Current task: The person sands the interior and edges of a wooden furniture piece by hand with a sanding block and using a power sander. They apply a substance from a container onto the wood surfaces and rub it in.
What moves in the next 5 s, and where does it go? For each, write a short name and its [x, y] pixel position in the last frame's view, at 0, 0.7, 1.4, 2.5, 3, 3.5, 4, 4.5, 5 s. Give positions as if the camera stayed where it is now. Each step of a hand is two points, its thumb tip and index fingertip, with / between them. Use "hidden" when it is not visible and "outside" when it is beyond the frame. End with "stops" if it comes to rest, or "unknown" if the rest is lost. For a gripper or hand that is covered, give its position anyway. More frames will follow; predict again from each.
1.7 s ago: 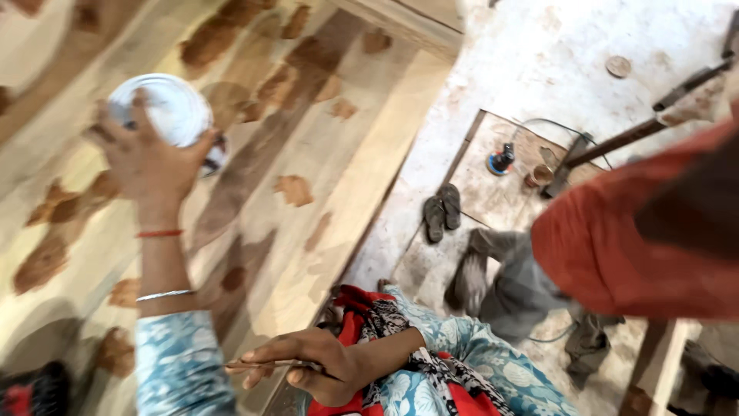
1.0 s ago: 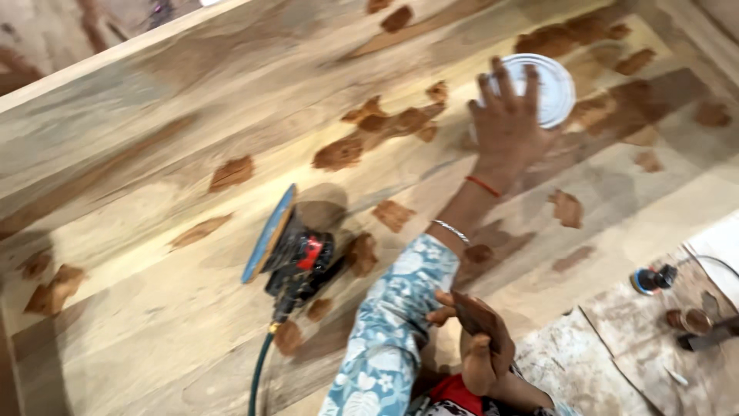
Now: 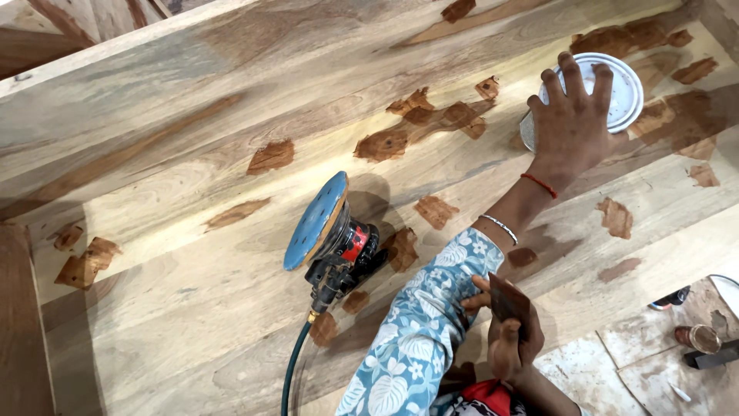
white filler tub: [572, 106] [572, 146] stops
round white tub lid: [597, 92] [604, 129] stops
flat brown-stained scraper: [509, 302] [504, 297] [385, 121] [254, 78] [246, 80] [258, 81] [245, 85] [321, 111] [266, 65]
left hand: [626, 138]/[599, 65] [572, 158]/[565, 83] [325, 214]/[303, 182] [325, 225]/[331, 179] [328, 224]/[325, 177] [329, 225]/[325, 175] [339, 225]/[334, 177] [327, 228]/[325, 177] [70, 92]/[42, 60]
right hand: [518, 322]/[503, 280] [523, 313]/[516, 275] [390, 123]/[372, 90] [270, 105]/[239, 88] [264, 110]/[238, 90] [269, 110]/[250, 88] [255, 112]/[233, 90] [338, 138]/[321, 115] [278, 74]/[240, 74]

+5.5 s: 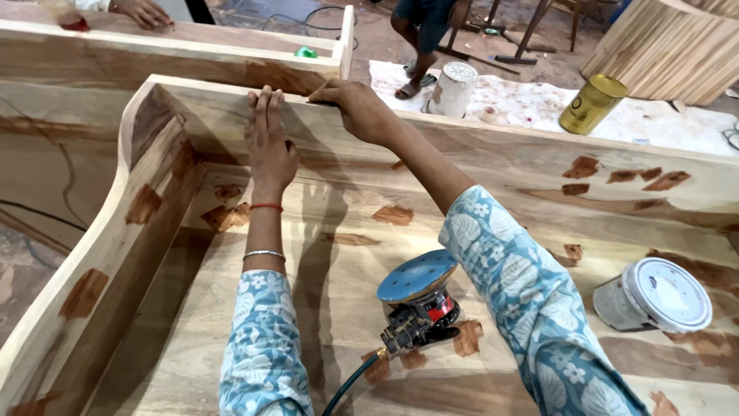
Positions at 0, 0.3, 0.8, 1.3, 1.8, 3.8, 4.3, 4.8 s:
flat brown-stained scraper: [323, 101] [332, 111] [352, 94] [335, 95] [325, 87] [618, 387] hidden hidden
power sander with blue disc: [420, 303] [420, 303] [420, 303] [420, 303] [420, 303] [420, 303] [420, 303] [416, 279]
right hand: [344, 107]/[311, 99] [357, 114]/[317, 100] [367, 95]/[351, 100] [350, 92]/[328, 98] [334, 85]/[319, 86] outside outside outside

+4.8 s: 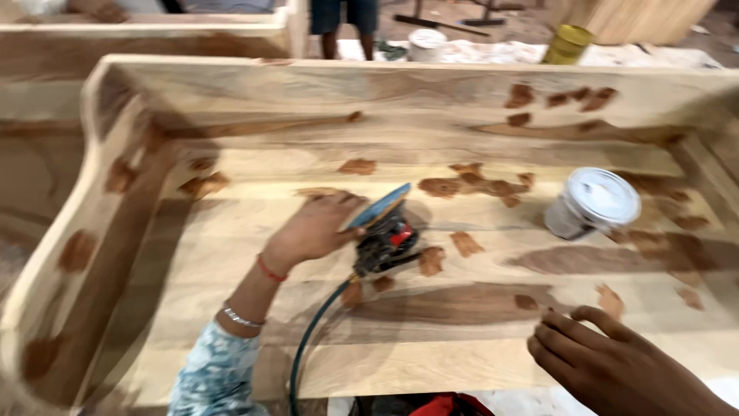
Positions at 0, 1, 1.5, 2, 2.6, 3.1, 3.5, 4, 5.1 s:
white filler tub: [581, 210] [581, 210] [581, 210] [581, 210] [537, 208] [522, 207] [539, 209] [557, 250] [539, 282]
round white tub lid: [603, 195] [603, 195] [603, 195] hidden hidden [509, 175] [527, 180] [542, 227] [560, 264]
flat brown-stained scraper: hidden hidden hidden outside outside outside outside outside [639, 400]
power sander with blue disc: [385, 231] [406, 224] [334, 208] stops
left hand: [361, 233]/[365, 200] [414, 302]/[421, 263] [475, 347]/[494, 320] [484, 348]/[510, 332] [519, 215]/[497, 211] [517, 210]/[529, 154] [531, 213]/[553, 163] [529, 261]/[582, 221] [546, 285]/[584, 257]
right hand: [563, 379]/[545, 345] [578, 366]/[554, 324] outside outside outside outside outside outside [634, 412]/[634, 379]

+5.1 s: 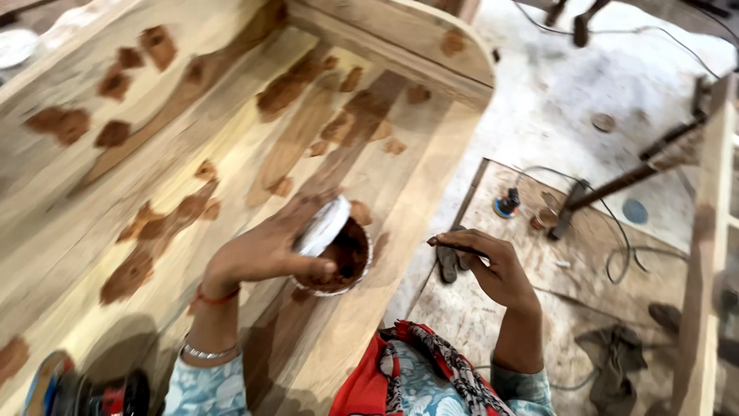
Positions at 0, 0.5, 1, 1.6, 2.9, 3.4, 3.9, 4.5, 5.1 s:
white filler tub: [339, 259] [339, 259] [339, 259] [339, 259] [344, 239] hidden hidden [317, 248] [311, 246]
round white tub lid: [323, 226] [324, 228] [320, 227] [320, 230] [332, 222] hidden hidden [314, 232] [308, 240]
flat brown-stained scraper: [456, 246] [355, 269] hidden hidden [472, 256] [462, 270] [408, 274] [437, 304] [411, 298]
left hand: [330, 272]/[331, 193] [333, 271]/[332, 193] [330, 270]/[330, 193] [328, 272]/[331, 193] [384, 276]/[401, 199] unknown
right hand: [461, 254]/[441, 238] [387, 264]/[345, 266] [347, 272]/[352, 270] [352, 273]/[352, 267] [478, 263]/[476, 243] [468, 278]/[467, 260] [419, 285]/[412, 268] [442, 313]/[437, 291] [418, 303]/[409, 283]

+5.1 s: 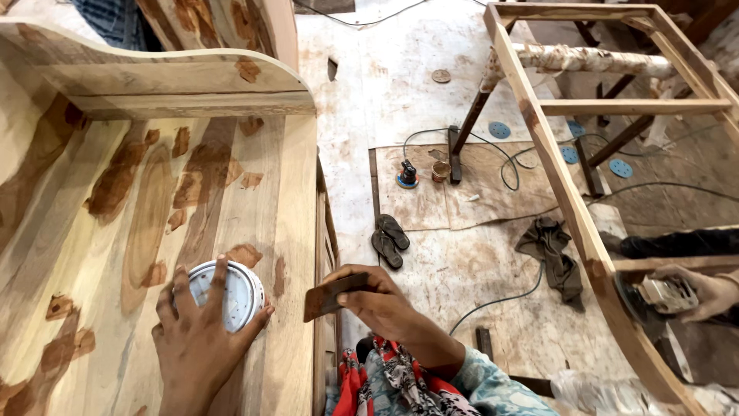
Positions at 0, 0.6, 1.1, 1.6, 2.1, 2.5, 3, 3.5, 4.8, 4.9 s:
white filler tub: [229, 303] [207, 325] [221, 340] [179, 277] [168, 279] stops
round white tub lid: [222, 298] [197, 318] [204, 330] [150, 263] [139, 267] stops
flat brown-stained scraper: [335, 296] [372, 224] [375, 210] [385, 190] [365, 213] [347, 315] [348, 415] outside outside outside
left hand: [269, 312]/[218, 261] [263, 322]/[205, 285] [256, 348]/[169, 375] [231, 295]/[190, 310] outside outside outside outside outside outside
right hand: [342, 297]/[327, 285] [383, 228]/[369, 216] [385, 210]/[370, 199] [395, 192]/[383, 181] [372, 200]/[359, 201] [341, 292]/[332, 309] [333, 395]/[331, 410] outside outside outside

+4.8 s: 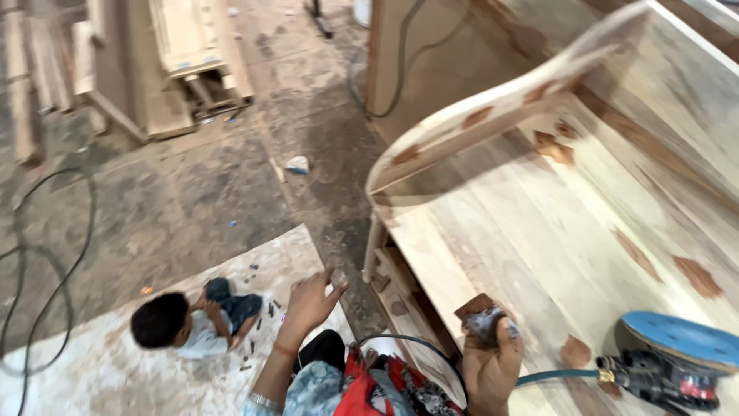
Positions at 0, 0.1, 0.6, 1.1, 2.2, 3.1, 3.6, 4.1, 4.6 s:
flat brown-stained scraper: [482, 319] [474, 319] [482, 310] [479, 292] [412, 320] [454, 331] [443, 311] [449, 261] [417, 234]
left hand: [346, 285]/[333, 269] [342, 293]/[330, 274] [338, 235]/[339, 199] [220, 149]/[214, 116] [290, 191]/[299, 163] [367, 256]/[387, 225] [396, 288]/[425, 257] [392, 300]/[420, 265] [344, 317]/[372, 269]
right hand: [507, 321]/[491, 302] [501, 322]/[485, 303] [502, 316]/[474, 301] [484, 242]/[464, 229] [422, 324]/[424, 310] [468, 342]/[470, 328] [452, 331]/[466, 309] [453, 267]/[459, 247] [419, 239]/[409, 224]

